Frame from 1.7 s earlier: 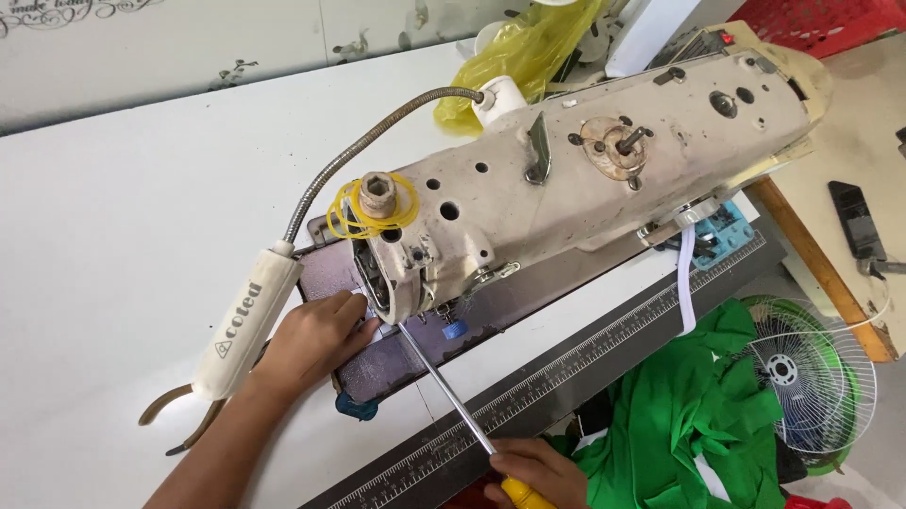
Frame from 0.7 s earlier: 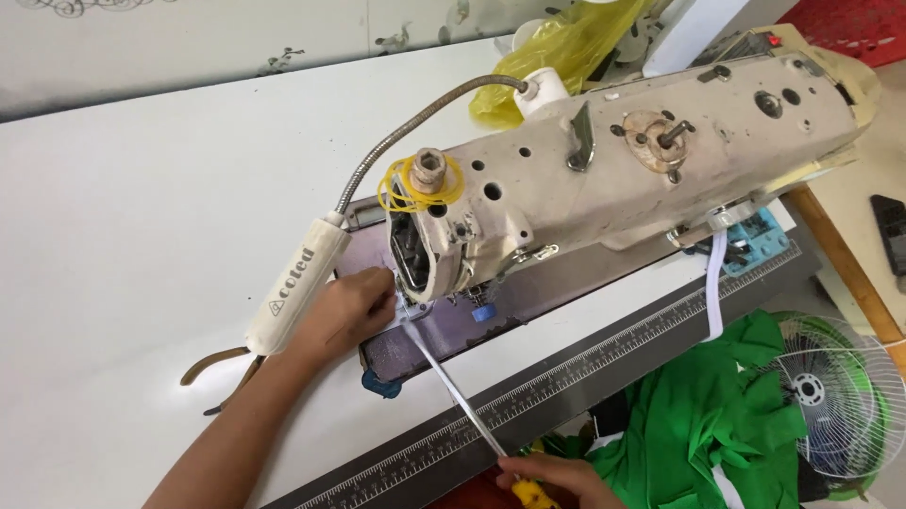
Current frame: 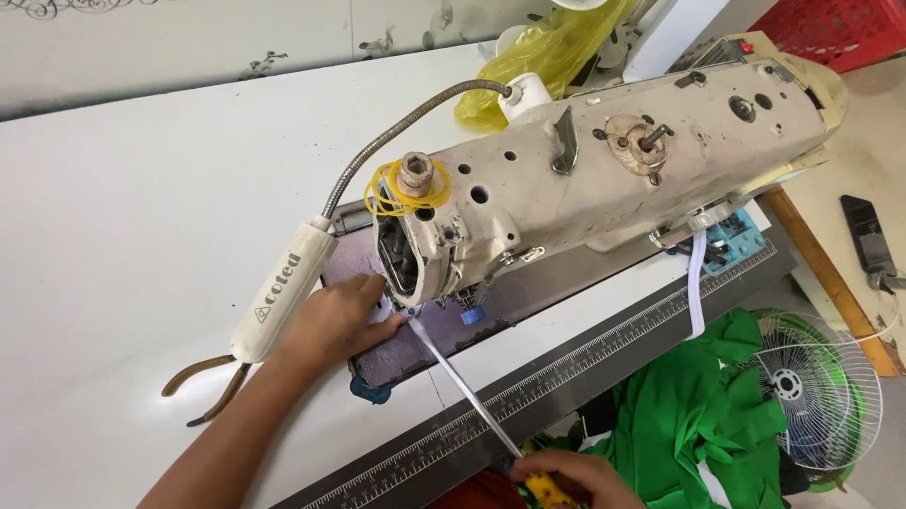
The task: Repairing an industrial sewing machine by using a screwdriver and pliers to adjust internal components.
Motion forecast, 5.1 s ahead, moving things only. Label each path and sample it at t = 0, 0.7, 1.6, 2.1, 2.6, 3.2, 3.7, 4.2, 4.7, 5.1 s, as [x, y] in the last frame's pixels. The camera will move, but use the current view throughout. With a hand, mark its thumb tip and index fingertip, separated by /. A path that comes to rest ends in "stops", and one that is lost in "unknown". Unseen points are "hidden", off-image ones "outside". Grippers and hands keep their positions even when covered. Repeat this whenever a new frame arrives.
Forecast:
yellow-handled screwdriver: [498, 431] [500, 414] [486, 414] stops
right hand: outside/[515, 461] [539, 477]/[516, 424] [528, 488]/[506, 424] [514, 472]/[495, 416] [503, 468]/[480, 405] [497, 467]/[479, 406] [502, 467]/[483, 404] [505, 467]/[485, 405] [508, 465]/[483, 402] [504, 460]/[482, 400]

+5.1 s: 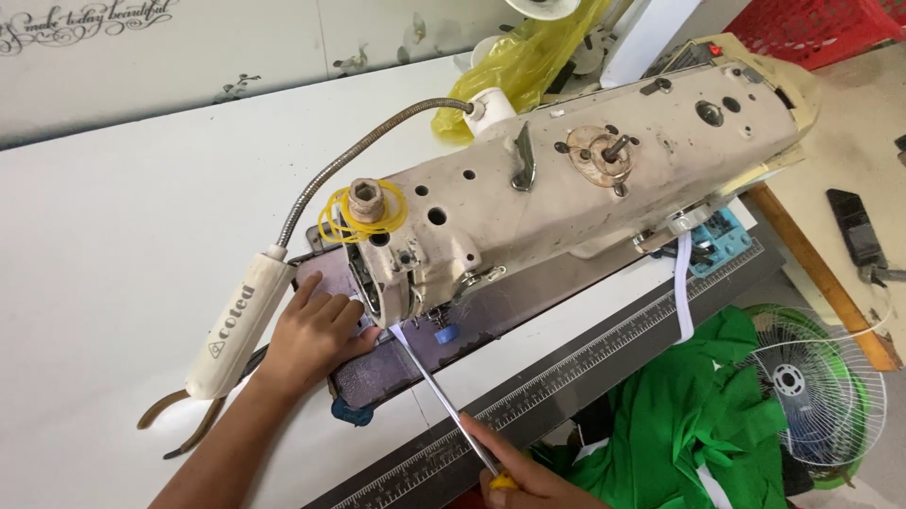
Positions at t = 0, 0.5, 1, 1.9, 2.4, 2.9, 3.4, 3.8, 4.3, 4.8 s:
left hand: [383, 323]/[348, 325] [378, 318]/[348, 326] [374, 318]/[345, 327] [377, 324]/[354, 332] [375, 328]/[349, 328] [361, 317]/[343, 326] [360, 309]/[349, 318] [347, 299]/[355, 298] [349, 281]/[352, 291] [347, 289]/[355, 287]

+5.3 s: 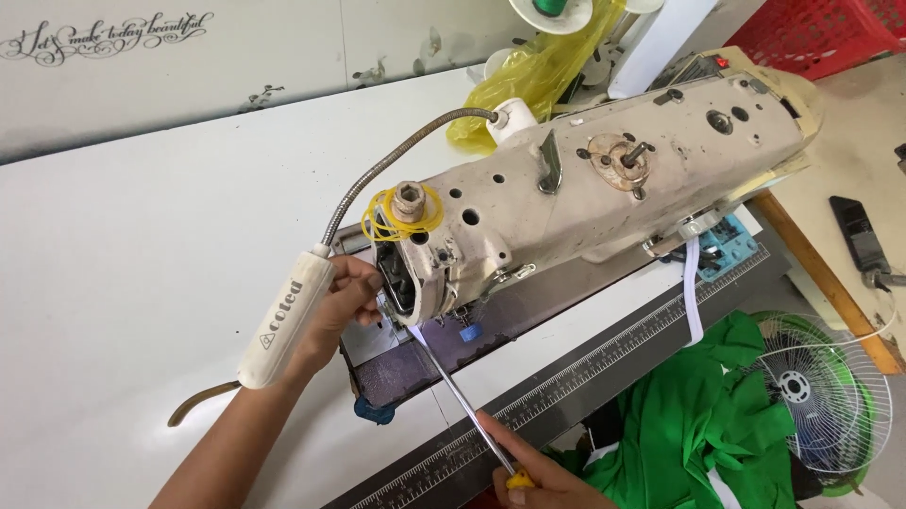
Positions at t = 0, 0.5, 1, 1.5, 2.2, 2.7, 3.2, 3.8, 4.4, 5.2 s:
yellow-handled screwdriver: [484, 431] [482, 433] [478, 437] [477, 439] [478, 438] [477, 436] [478, 436] [477, 434] [474, 433] [475, 413]
needle-nose pliers: [219, 389] [219, 389] [219, 389] [219, 389] [240, 374] [238, 448] [294, 350] [333, 303] [337, 293] [339, 289]
left hand: [374, 281]/[376, 287] [376, 286]/[379, 285] [373, 284]/[378, 286] [379, 280]/[378, 282] [215, 380]/[209, 382] [220, 487]/[218, 436] [273, 373]/[293, 382] [303, 331]/[322, 323] [324, 305]/[260, 324] [328, 312]/[283, 341]

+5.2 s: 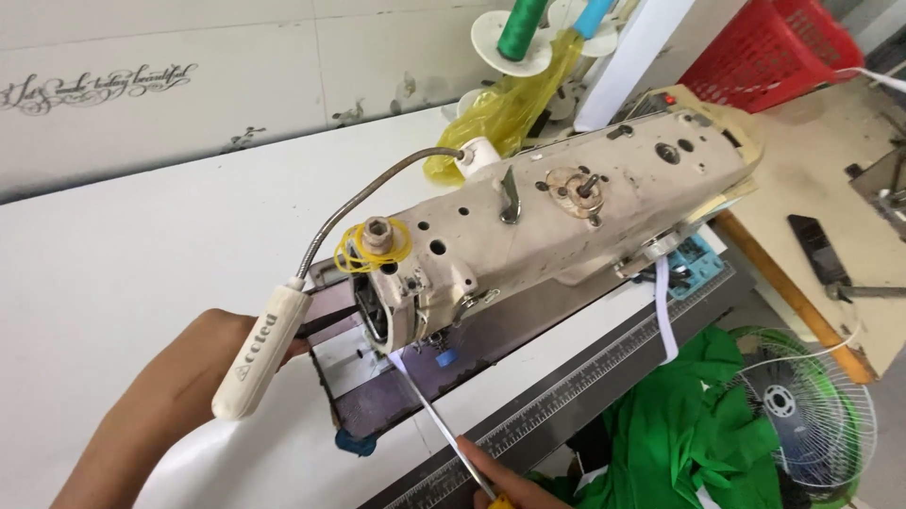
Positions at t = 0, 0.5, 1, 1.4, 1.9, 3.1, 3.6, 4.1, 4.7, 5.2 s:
yellow-handled screwdriver: [457, 445] [461, 447] [463, 447] [524, 405] [476, 409] [555, 420] [492, 453] [537, 440] [479, 442] [476, 453]
needle-nose pliers: [313, 327] [308, 330] [308, 331] [309, 328] [316, 333] [185, 329] stops
left hand: [305, 349]/[260, 381] [308, 350]/[254, 377] [298, 357]/[259, 374] [300, 356]/[261, 373] [258, 390]/[247, 386] [215, 349]/[183, 320] [212, 347]/[180, 318] [213, 348]/[180, 319] [224, 345]/[237, 329] [364, 410]/[372, 362]
right hand: [479, 508]/[463, 444] [488, 503]/[466, 441] [482, 500]/[463, 437] [529, 464]/[516, 381] [478, 430]/[470, 382] [543, 424]/[567, 370] [502, 502]/[483, 436] [521, 437]/[511, 398] [495, 497]/[477, 434] [503, 486]/[473, 448]

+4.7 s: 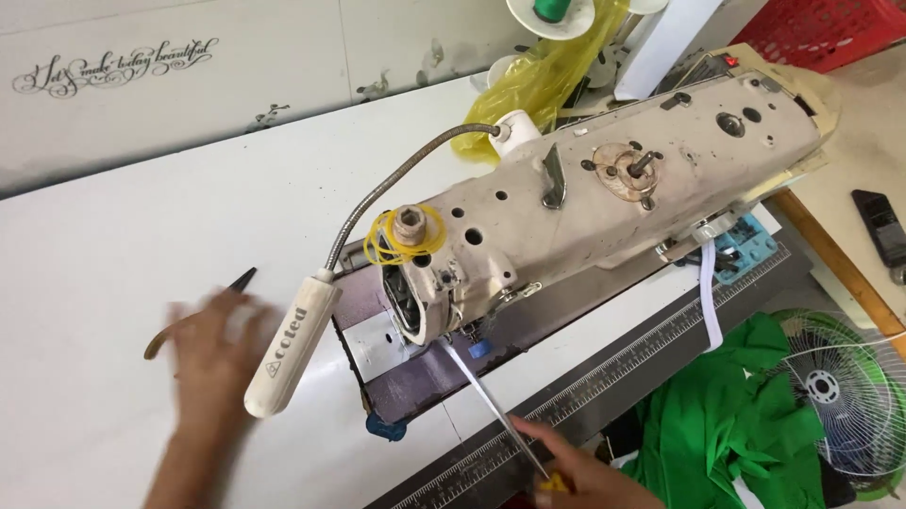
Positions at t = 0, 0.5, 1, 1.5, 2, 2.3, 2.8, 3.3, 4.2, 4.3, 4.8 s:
yellow-handled screwdriver: [512, 430] [508, 440] [514, 442] [511, 448] [530, 447] [528, 442] [534, 443] [525, 442] [538, 462] [533, 442] [533, 445]
left hand: [255, 327]/[267, 312] [394, 394]/[402, 345] [387, 383]/[402, 342] [385, 382]/[401, 343] [383, 382]/[399, 342] [384, 384]/[399, 342] [384, 384]/[399, 344] [380, 385]/[399, 345] [366, 383]/[398, 344] stops
right hand: [530, 488]/[509, 420] [537, 475]/[505, 434] [556, 474]/[517, 440] [551, 473]/[511, 446] [550, 461]/[513, 437] [551, 457]/[517, 431] [555, 461]/[523, 438] [555, 462]/[529, 445] [556, 472]/[528, 458] [552, 454]/[526, 437] [556, 458]/[528, 440]

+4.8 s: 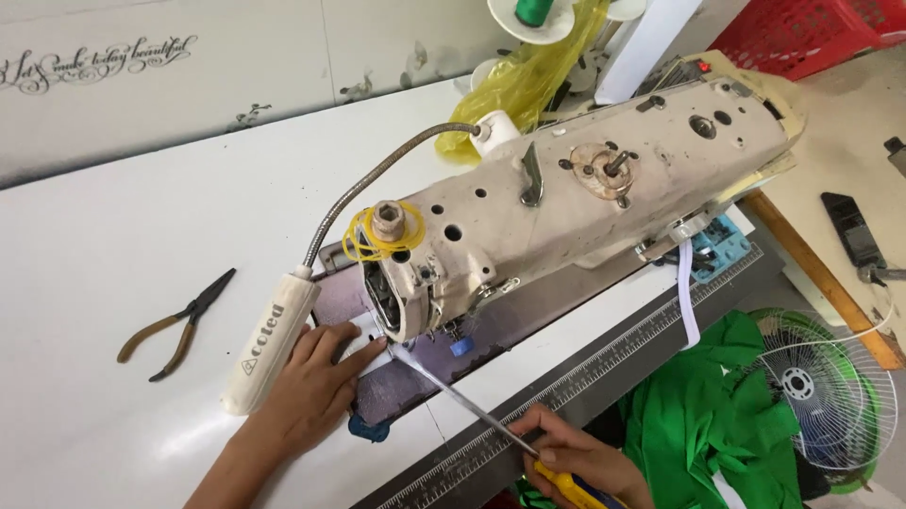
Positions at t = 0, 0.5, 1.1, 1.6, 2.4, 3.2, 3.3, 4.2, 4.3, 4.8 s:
yellow-handled screwdriver: [515, 438] [514, 437] [531, 439] [511, 438] [444, 487] [346, 426] [363, 423] [371, 428] [364, 425] [373, 421]
left hand: [349, 381]/[382, 342] [348, 383]/[382, 345] [351, 382]/[382, 341] [351, 378]/[377, 338] [305, 322]/[342, 308] [304, 348]/[307, 323] [304, 346]/[308, 317] [300, 357]/[309, 323] [306, 363]/[308, 316] [353, 381]/[370, 347]
right hand: [538, 451]/[511, 435] [538, 453]/[512, 434] [548, 460]/[523, 432] [538, 457]/[509, 434] outside/[412, 496] [332, 423]/[333, 438] [329, 473]/[329, 480] [323, 504]/[334, 490] [334, 444]/[341, 461] [334, 464]/[348, 469]

